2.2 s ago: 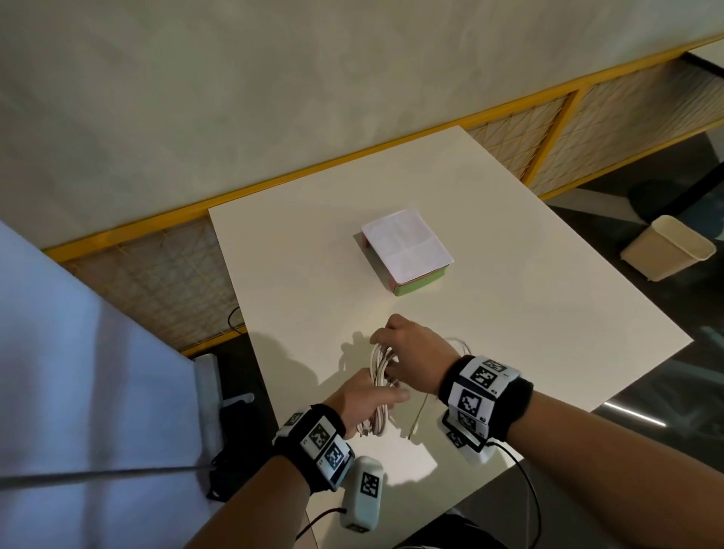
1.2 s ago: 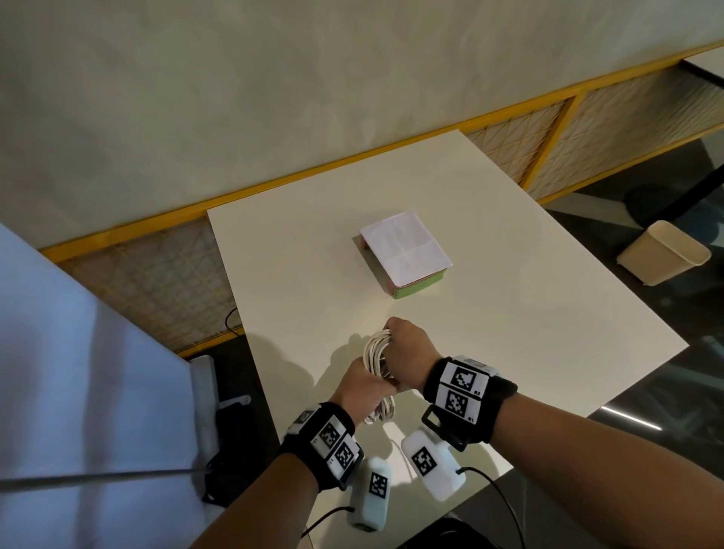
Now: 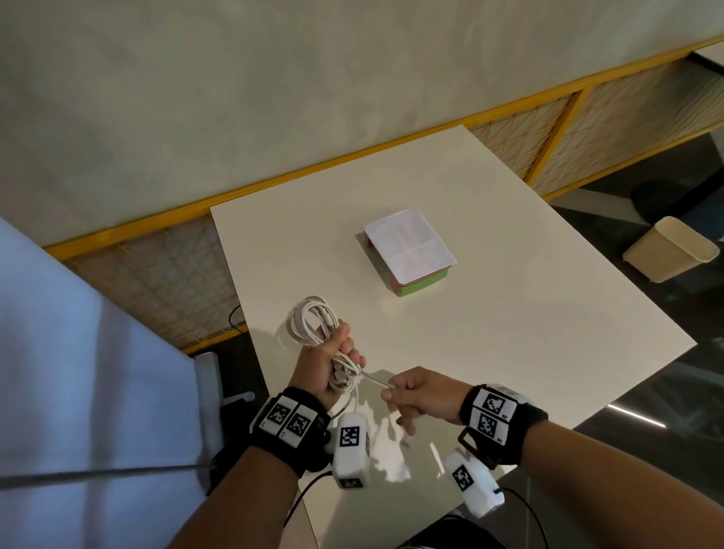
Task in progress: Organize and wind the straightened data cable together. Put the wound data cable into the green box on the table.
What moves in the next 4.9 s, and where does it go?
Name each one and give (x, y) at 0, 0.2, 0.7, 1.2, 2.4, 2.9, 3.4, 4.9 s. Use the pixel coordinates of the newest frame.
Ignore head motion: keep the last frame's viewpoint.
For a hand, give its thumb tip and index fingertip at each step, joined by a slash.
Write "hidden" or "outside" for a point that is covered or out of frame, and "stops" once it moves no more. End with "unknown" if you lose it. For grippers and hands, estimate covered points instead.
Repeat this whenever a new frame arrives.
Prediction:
white data cable: (326, 340) (326, 339) (323, 335) (337, 351) (361, 387) (370, 382) (367, 375) (394, 272)
left hand: (347, 324)/(340, 339) (347, 323)/(339, 345) (351, 324)/(341, 339) (365, 347)/(360, 367) (400, 410)/(397, 392) (414, 406)/(405, 375) (392, 390)/(403, 374) (397, 284)/(395, 261)
right hand: (377, 394)/(394, 409) (383, 407)/(374, 383) (365, 395)/(367, 405) (385, 397)/(399, 400) (375, 392)/(371, 379) (374, 381)/(357, 336) (369, 365)/(355, 330) (440, 313)/(429, 281)

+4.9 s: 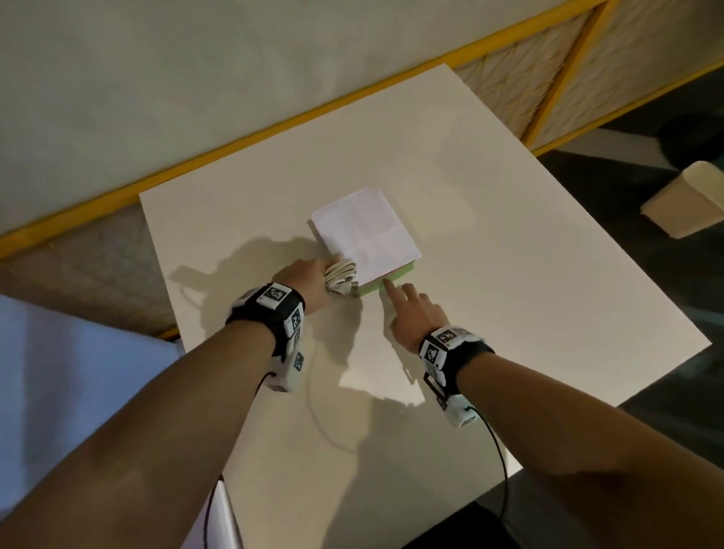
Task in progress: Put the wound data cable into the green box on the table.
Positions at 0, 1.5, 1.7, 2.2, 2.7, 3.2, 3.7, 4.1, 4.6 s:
white data cable: (340, 275) (352, 262) (354, 262) (353, 261) (350, 255) (348, 257) (347, 259) (342, 242) (363, 273)
green box drawer: (385, 280) (385, 280) (385, 280) (385, 280) (383, 276) (389, 281) (399, 304) stops
left hand: (342, 291)/(344, 260) (338, 286)/(344, 273) (340, 285)/(345, 274) (344, 285)/(346, 273) (349, 279)/(349, 265) (353, 281)/(349, 264) (352, 284)/(350, 264) (350, 272)/(347, 268) (389, 286)/(399, 292)
right hand: (399, 320)/(387, 280) (407, 264)/(405, 249) (404, 264)/(405, 264) (390, 277)/(393, 278) (386, 270)/(388, 281) (392, 289)/(390, 300) (424, 336)/(419, 348) (419, 308)/(427, 324) (371, 313)/(382, 261)

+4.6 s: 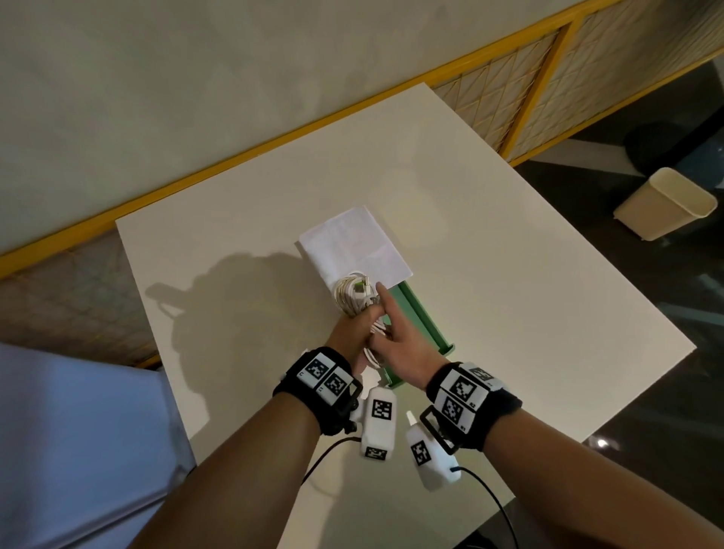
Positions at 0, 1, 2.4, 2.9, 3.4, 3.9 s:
white data cable: (359, 301) (388, 321) (379, 305) stops
green box drawer: (409, 328) (409, 328) (387, 317) (389, 320) (383, 314) (375, 301)
left hand: (383, 308)/(393, 314) (341, 291)/(324, 269) (342, 295)/(328, 275) (336, 292)/(320, 268) (339, 290)/(325, 270) (336, 289)/(323, 276)
right hand: (367, 338)/(375, 284) (407, 342)/(402, 304) (384, 320)/(394, 287) (418, 315)/(423, 336) (406, 304)/(420, 318) (401, 303)/(398, 300)

